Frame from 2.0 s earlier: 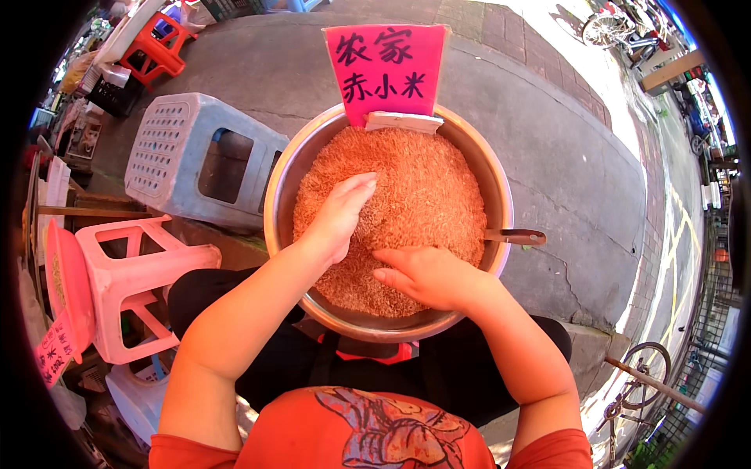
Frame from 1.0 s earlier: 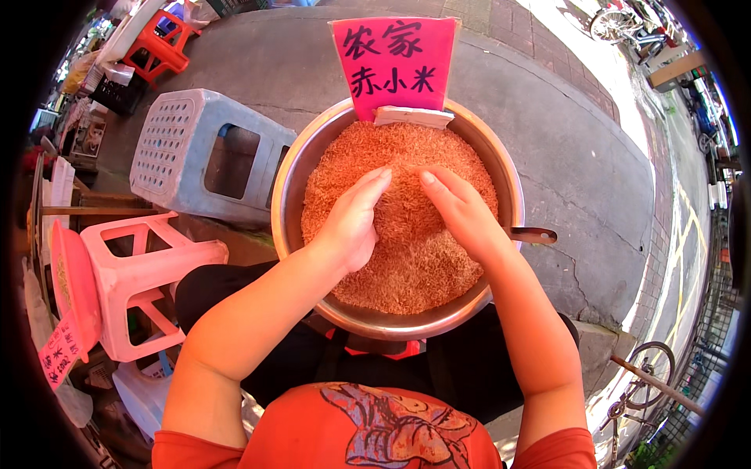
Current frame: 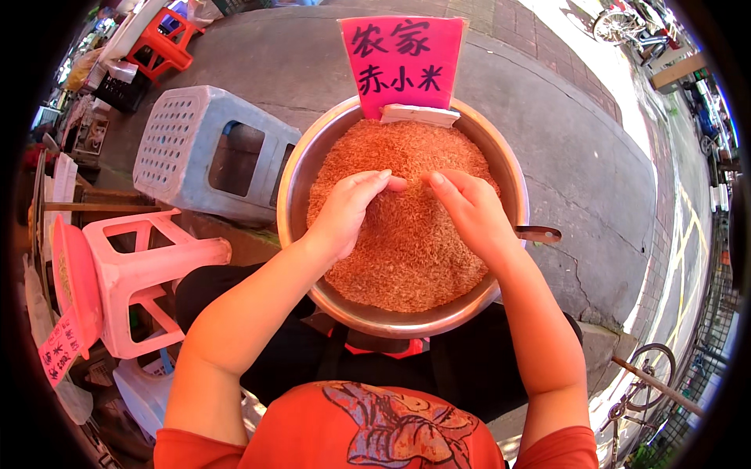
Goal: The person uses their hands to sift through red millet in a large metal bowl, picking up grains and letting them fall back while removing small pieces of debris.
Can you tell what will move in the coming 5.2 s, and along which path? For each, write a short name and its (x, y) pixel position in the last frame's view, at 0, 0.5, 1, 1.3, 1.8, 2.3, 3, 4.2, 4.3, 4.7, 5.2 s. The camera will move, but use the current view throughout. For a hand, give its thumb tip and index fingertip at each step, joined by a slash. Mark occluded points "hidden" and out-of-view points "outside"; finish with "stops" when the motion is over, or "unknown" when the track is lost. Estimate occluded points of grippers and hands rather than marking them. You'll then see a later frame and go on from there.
red millet grains: (404, 215) (407, 216) (408, 216) (408, 214) (408, 212) (410, 215) (389, 209) (391, 197) (388, 197) (402, 208) (406, 218)
left hand: (385, 172)/(400, 178) (356, 167)/(357, 161) (359, 165)/(352, 154) (349, 153)/(344, 153) (397, 171)/(400, 179) (391, 133)/(396, 141) (346, 132)/(344, 128) (339, 142)/(338, 139) (342, 140)/(342, 140) (358, 148)/(368, 147) (332, 244)/(326, 227)
right hand: (438, 175)/(433, 183) (478, 172)/(482, 162) (450, 222)/(457, 193) (458, 170)/(462, 162) (429, 175)/(433, 192) (436, 142)/(433, 147) (398, 170)/(412, 155) (432, 215)/(459, 205) (428, 214)/(458, 204) (402, 193)/(424, 181) (480, 232)/(492, 222)

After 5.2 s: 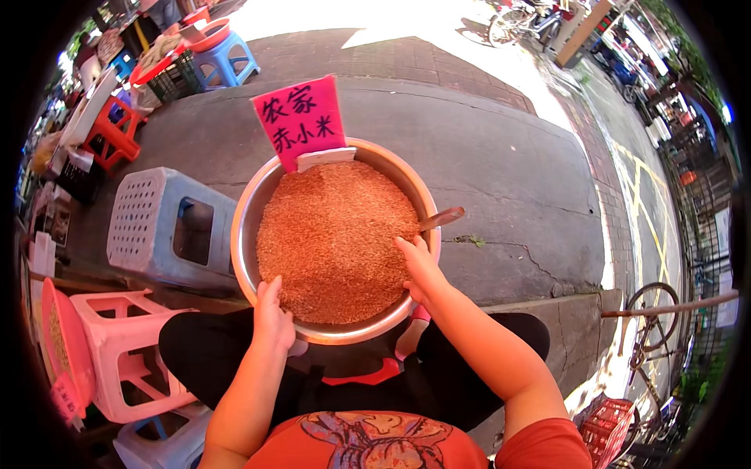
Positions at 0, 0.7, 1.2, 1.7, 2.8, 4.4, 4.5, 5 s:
left hand: (281, 273)/(277, 267) (317, 229)/(314, 228) (271, 218)/(276, 220) (302, 208)/(310, 211) (310, 199)/(321, 210) (297, 205)/(294, 205) (294, 198)/(287, 198) (313, 194)/(325, 206)
right hand: (400, 235)/(413, 228) (369, 220)/(366, 221) (379, 187)/(383, 186) (353, 196)/(349, 202) (352, 184)/(341, 194) (355, 197)/(355, 191) (373, 183)/(379, 174) (351, 191)/(348, 207)

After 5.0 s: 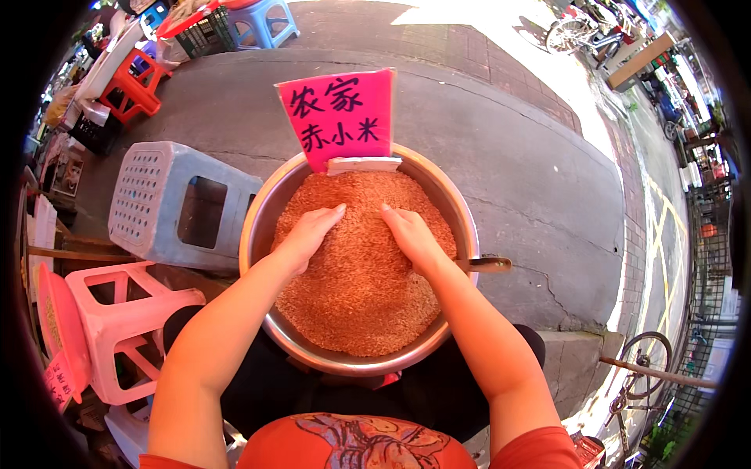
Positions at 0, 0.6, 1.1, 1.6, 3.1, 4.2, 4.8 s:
left hand: (335, 205)/(347, 216) (323, 208)/(348, 227) (314, 215)/(316, 211) (324, 222)/(325, 213) (298, 209)/(313, 218) (307, 214)/(316, 217) (318, 233)/(322, 223)
right hand: (381, 206)/(374, 220) (412, 203)/(412, 205) (424, 219)/(419, 211) (420, 221)/(424, 220) (403, 212)/(406, 196) (386, 212)/(377, 220) (400, 222)/(401, 213)

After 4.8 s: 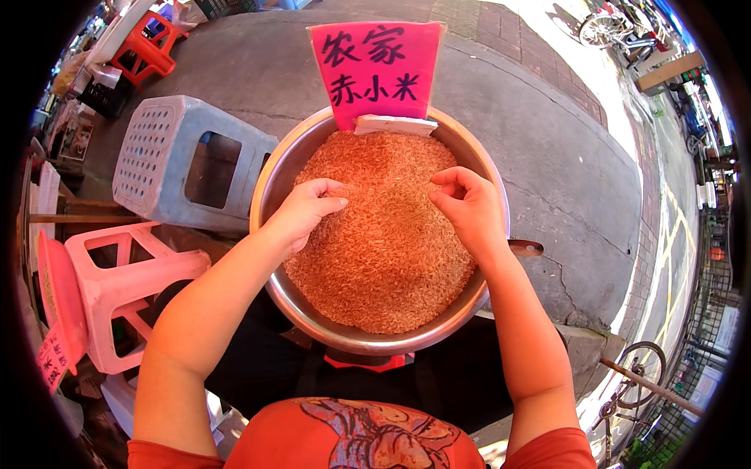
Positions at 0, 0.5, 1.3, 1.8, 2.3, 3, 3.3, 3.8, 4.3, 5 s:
left hand: (343, 197)/(348, 186) (362, 191)/(370, 179) (323, 185)/(321, 175) (331, 191)/(321, 182) (332, 195)/(322, 183) (334, 194)/(323, 183) (335, 195)/(323, 182) (334, 194)/(323, 183) (369, 202)/(383, 194) (367, 202)/(382, 192)
right hand: (435, 193)/(437, 184) (436, 198)/(434, 185) (419, 272)/(419, 260) (393, 302)/(388, 289) (452, 196)/(455, 195) (448, 177)/(442, 188) (449, 179)/(442, 193) (454, 182)/(466, 188) (475, 168)/(477, 171) (417, 218)/(415, 202)

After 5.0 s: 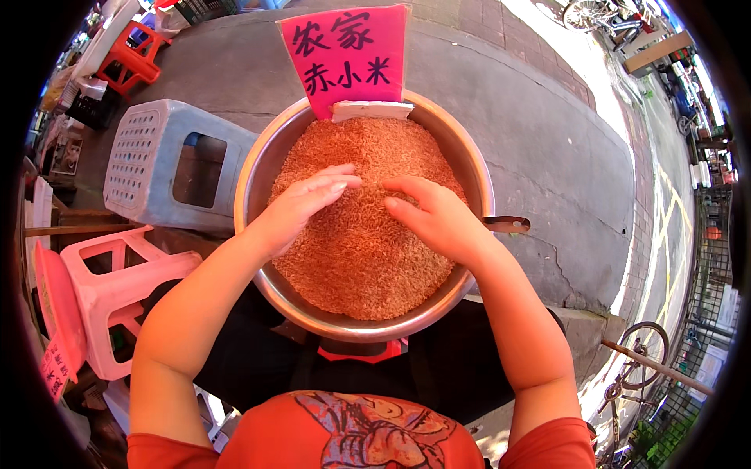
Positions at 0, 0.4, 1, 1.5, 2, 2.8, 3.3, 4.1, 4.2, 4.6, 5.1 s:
left hand: (341, 186)/(357, 176) (307, 204)/(290, 195) (335, 191)/(350, 181) (315, 213)/(301, 208) (323, 192)/(335, 184) (338, 166)/(347, 172) (311, 136)/(312, 138) (363, 167)/(371, 162) (354, 171)/(364, 161) (303, 184)/(294, 177) (351, 189)/(356, 177)
right hand: (393, 199)/(391, 184) (362, 340)/(360, 318) (377, 266)/(374, 240) (326, 332)/(325, 305) (350, 264)/(353, 250) (398, 168)/(393, 172) (413, 141)/(410, 138) (390, 167)/(373, 172) (386, 176)/(367, 175) (426, 198)/(436, 177) (388, 189)/(387, 175)

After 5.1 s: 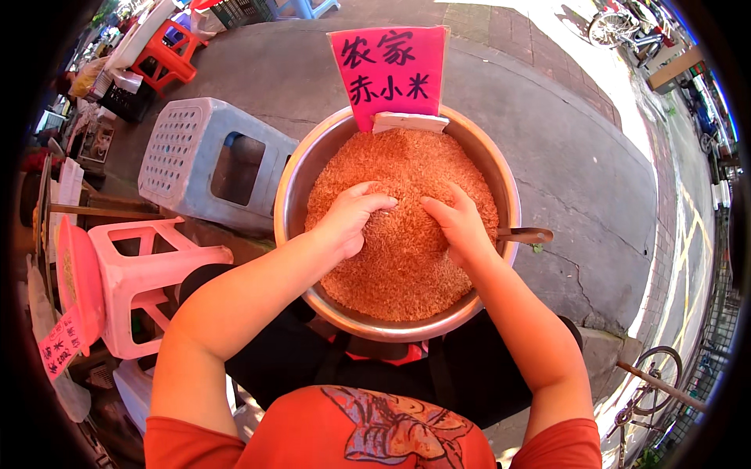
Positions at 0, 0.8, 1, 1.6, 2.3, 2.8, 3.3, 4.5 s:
left hand: (391, 195)/(396, 184) (354, 189)/(335, 184) (350, 187)/(342, 184) (350, 186)/(353, 188) (350, 189)/(351, 189) (350, 189)/(352, 189) (351, 189)/(351, 189) (354, 180)/(350, 170)
right hand: (425, 197)/(424, 184) (406, 316)/(399, 297) (395, 286)/(387, 263) (406, 196)/(407, 191) (403, 192)/(407, 191) (412, 186)/(411, 191) (418, 182)/(424, 181) (443, 182)/(454, 166)

